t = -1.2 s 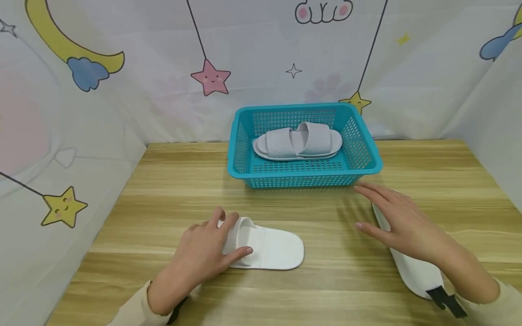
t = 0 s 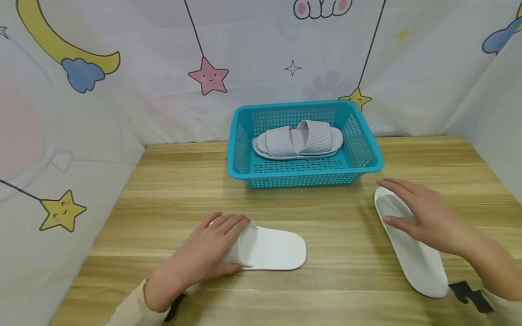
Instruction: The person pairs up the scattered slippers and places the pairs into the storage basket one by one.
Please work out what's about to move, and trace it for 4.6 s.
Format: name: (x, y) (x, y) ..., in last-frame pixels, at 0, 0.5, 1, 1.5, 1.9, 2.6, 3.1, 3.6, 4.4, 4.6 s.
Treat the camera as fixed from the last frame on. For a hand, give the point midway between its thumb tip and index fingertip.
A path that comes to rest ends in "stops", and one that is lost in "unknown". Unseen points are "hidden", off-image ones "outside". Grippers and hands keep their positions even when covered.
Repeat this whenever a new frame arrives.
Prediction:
white slipper: (410, 242) (411, 242) (412, 242) (403, 244) (384, 239) (379, 241) (379, 241) (379, 241) (377, 239) (378, 231)
right hand: (373, 201) (380, 208) (382, 207) (382, 206) (385, 209) (383, 213) (385, 230) (383, 234) (383, 234) (385, 228)

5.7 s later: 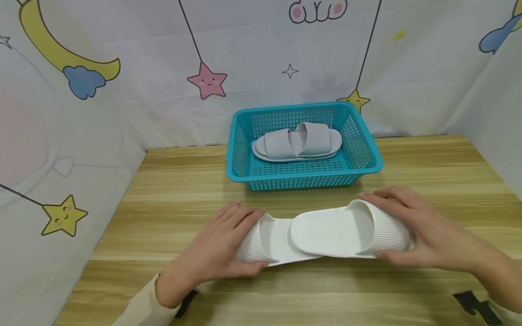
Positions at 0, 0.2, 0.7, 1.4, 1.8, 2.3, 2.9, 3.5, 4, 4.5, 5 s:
white slipper: (274, 241) (276, 241) (274, 241) (285, 240) (287, 241) (292, 239) (298, 241) (296, 238) (303, 222) (317, 199) (319, 178)
white slipper: (352, 230) (348, 231) (339, 234) (327, 235) (325, 236) (322, 235) (321, 237) (319, 234) (324, 218) (334, 196) (335, 175)
left hand: (261, 236) (265, 236) (270, 234) (281, 232) (284, 233) (290, 232) (297, 234) (297, 232) (283, 218) (264, 206) (259, 201)
right hand: (362, 225) (356, 226) (348, 226) (337, 225) (334, 226) (326, 230) (315, 234) (314, 235) (326, 220) (339, 199) (339, 178)

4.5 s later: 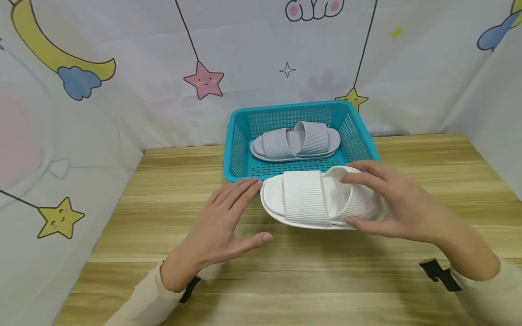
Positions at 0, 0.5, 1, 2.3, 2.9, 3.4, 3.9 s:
white slipper: (314, 200) (316, 178) (316, 171) (296, 150) (292, 158) stops
white slipper: (331, 197) (332, 176) (330, 168) (309, 146) (305, 155) stops
right hand: (336, 200) (336, 179) (336, 170) (313, 145) (306, 155) stops

